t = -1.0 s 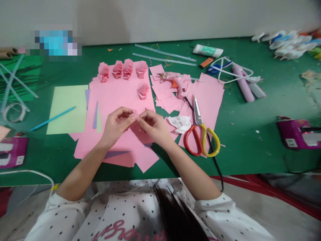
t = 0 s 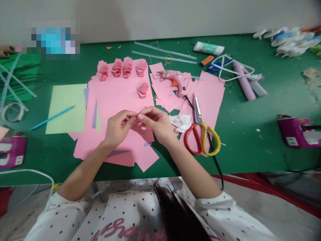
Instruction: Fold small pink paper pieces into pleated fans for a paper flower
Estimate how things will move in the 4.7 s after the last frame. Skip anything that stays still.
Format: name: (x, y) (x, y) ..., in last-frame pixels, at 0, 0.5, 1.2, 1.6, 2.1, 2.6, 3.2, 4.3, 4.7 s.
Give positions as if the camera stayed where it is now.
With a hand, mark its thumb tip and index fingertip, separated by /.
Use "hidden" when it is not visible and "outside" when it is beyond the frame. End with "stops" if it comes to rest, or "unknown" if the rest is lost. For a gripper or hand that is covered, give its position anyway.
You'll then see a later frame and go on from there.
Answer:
left hand: (137, 117)/(138, 118) (135, 120)/(138, 118) (135, 119)/(137, 118) (138, 118)/(139, 119) (139, 118)/(139, 118) (136, 117)/(137, 120) (137, 117)/(136, 120) (138, 117)/(135, 121) (140, 117)/(136, 124)
right hand: (136, 117)/(139, 117) (134, 123)/(139, 116) (136, 118)/(139, 111) (138, 118)/(139, 115) (138, 116)/(139, 116) (137, 116)/(139, 117) (135, 118)/(139, 117) (137, 116)/(139, 118) (139, 114)/(141, 118)

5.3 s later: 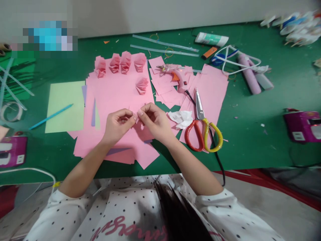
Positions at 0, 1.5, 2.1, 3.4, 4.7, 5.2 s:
left hand: (142, 117)/(135, 121) (140, 117)/(135, 119) (142, 120)/(137, 122) (136, 114)/(135, 114) (138, 117)/(136, 118) (136, 117)/(136, 116)
right hand: (136, 112)/(141, 116) (136, 113)/(140, 117) (134, 118)/(141, 118) (136, 116)/(134, 110) (135, 115)/(138, 117) (144, 108)/(144, 119)

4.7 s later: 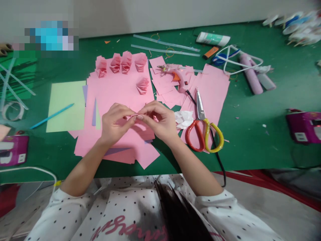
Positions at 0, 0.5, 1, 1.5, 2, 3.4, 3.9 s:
left hand: (139, 117)/(137, 118) (136, 117)/(137, 116) (130, 108)/(133, 112) (136, 112)/(134, 118) (138, 115)/(135, 121) (136, 116)/(132, 123) (136, 119)/(132, 124)
right hand: (136, 115)/(138, 117) (144, 108)/(144, 119) (139, 112)/(141, 123) (135, 114)/(138, 115) (134, 119)/(139, 119) (132, 119)/(139, 128) (132, 122)/(141, 130)

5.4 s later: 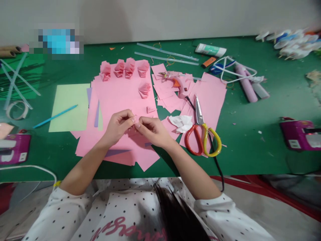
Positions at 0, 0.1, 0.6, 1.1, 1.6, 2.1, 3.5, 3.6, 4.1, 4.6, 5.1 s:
bunch of folded pink paper pieces: hidden hidden hidden hidden (134, 118) (134, 118) (130, 119) (128, 119) (124, 117) (119, 115) (114, 112)
left hand: (137, 119)/(132, 126) (137, 119)/(133, 125) (140, 119)/(134, 126) (141, 119)/(134, 125) (124, 107)/(123, 114) (124, 118)/(135, 110) (132, 122)/(133, 112) (131, 124)/(133, 111) (138, 126)/(138, 113) (121, 111)/(124, 106) (120, 110)/(120, 102)
right hand: (133, 124)/(142, 133) (133, 123)/(141, 134) (139, 115)/(145, 127) (138, 116)/(146, 126) (150, 107)/(157, 120) (149, 109)/(148, 116) (135, 121)/(134, 111) (133, 125)/(129, 111) (150, 114)/(144, 106) (151, 112)/(145, 107) (150, 106)/(148, 103)

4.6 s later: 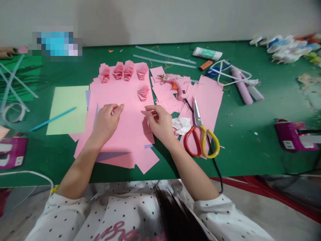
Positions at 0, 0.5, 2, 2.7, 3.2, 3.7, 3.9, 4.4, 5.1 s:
bunch of folded pink paper pieces: (118, 117) (113, 115) hidden (112, 118) stops
small pink paper square: hidden hidden (137, 117) (140, 119) (140, 120) (138, 119) (138, 118) (138, 120) (139, 124)
left hand: (120, 113)/(123, 108) (119, 112)/(119, 104) (134, 121)/(132, 111) (145, 121)/(136, 130) (143, 122)/(134, 131) (141, 121)/(133, 130) (141, 122)/(134, 131) (138, 121)/(134, 126) (141, 123)/(135, 130)
right hand: (150, 114)/(145, 110) (150, 109)/(147, 106) (142, 118)/(137, 119) (145, 113)/(143, 120) (142, 119)/(140, 119) (140, 121)/(141, 120) (140, 121)/(141, 121) (138, 122)/(140, 122) (139, 120)/(141, 124)

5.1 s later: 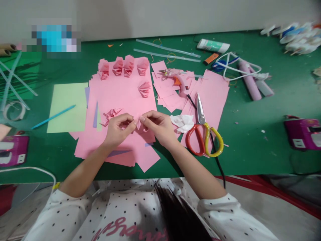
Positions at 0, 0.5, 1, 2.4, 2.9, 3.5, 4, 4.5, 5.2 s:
left hand: (141, 121)/(134, 128) (142, 122)/(135, 128) (143, 123)/(134, 127) (139, 119)/(136, 122) (139, 119)/(137, 121) (139, 120)/(138, 122) (140, 119)/(133, 124) (142, 120)/(136, 124) (140, 121)/(138, 122)
right hand: (138, 118)/(141, 122) (138, 118)/(141, 122) (138, 119)/(139, 122) (140, 117)/(139, 118) (139, 119)/(139, 117) (139, 116)/(138, 119) (145, 113)/(140, 121) (140, 119)/(137, 116) (139, 119)/(138, 121)

